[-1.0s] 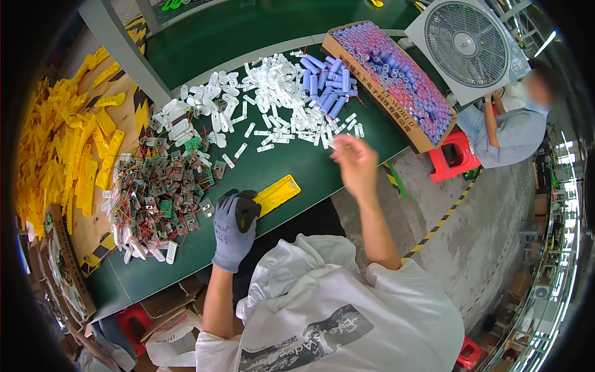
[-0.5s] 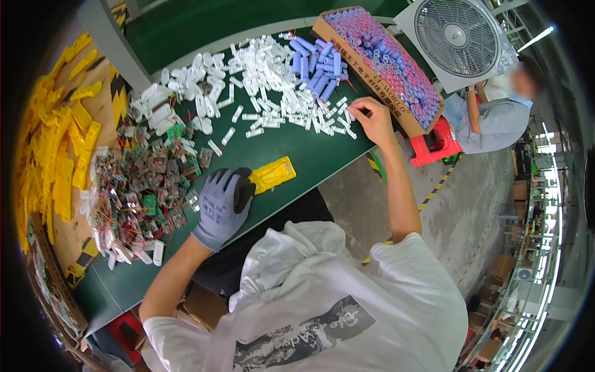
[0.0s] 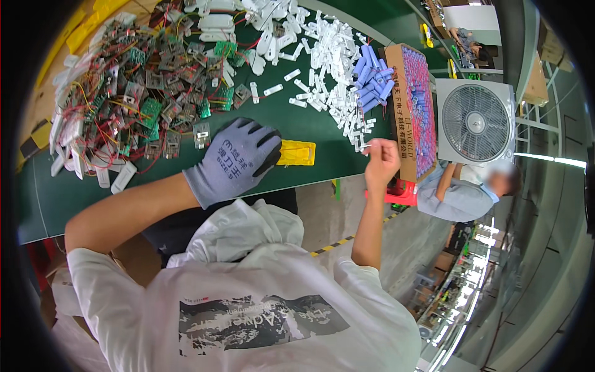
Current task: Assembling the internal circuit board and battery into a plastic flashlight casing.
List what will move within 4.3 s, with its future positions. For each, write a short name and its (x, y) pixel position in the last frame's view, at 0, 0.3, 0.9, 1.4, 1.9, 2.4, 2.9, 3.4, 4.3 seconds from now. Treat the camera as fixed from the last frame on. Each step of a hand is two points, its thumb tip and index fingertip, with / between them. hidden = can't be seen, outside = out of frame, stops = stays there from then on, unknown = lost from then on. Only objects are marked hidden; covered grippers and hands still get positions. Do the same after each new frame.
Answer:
yellow plastic flashlight casing: (279, 153) (274, 156) (270, 151) (278, 150) (275, 145) (274, 150) (271, 151) (267, 141) (205, 149)
small white plastic end insert: (366, 149) (313, 161) (303, 154) (312, 154) (311, 151) (308, 154) hidden hidden hidden
purple cylindrical battery: hidden hidden hidden hidden (367, 94) (317, 140) (285, 150) (279, 145) (208, 172)
left hand: (269, 160)/(275, 139) (270, 162)/(274, 142) (262, 157)/(266, 139) (262, 157)/(270, 141) (264, 152)/(270, 136) (265, 157)/(269, 138) (265, 158)/(269, 137) (267, 202)/(281, 173) (203, 138)/(198, 113)
right hand: (371, 140)/(372, 142) (317, 153)/(317, 149) (305, 151)/(308, 134) (342, 126)/(339, 114) (364, 105)/(365, 93) (320, 143)/(319, 120) (293, 159)/(289, 145) (284, 157)/(282, 137) (284, 76)/(284, 61)

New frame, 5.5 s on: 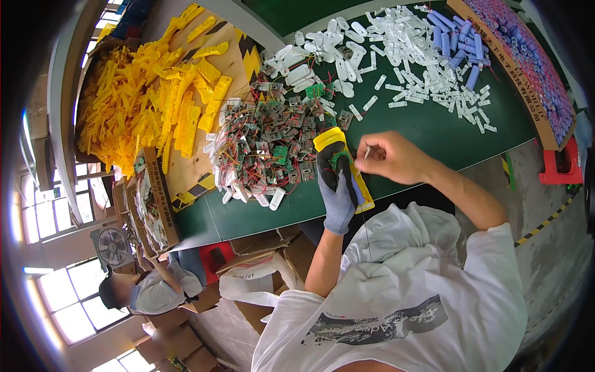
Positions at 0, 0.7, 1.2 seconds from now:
small white plastic switch strip: (368, 152) (354, 161) (358, 159)
right hand: (358, 165)/(364, 165) (356, 176)/(354, 153) (362, 171)/(356, 152)

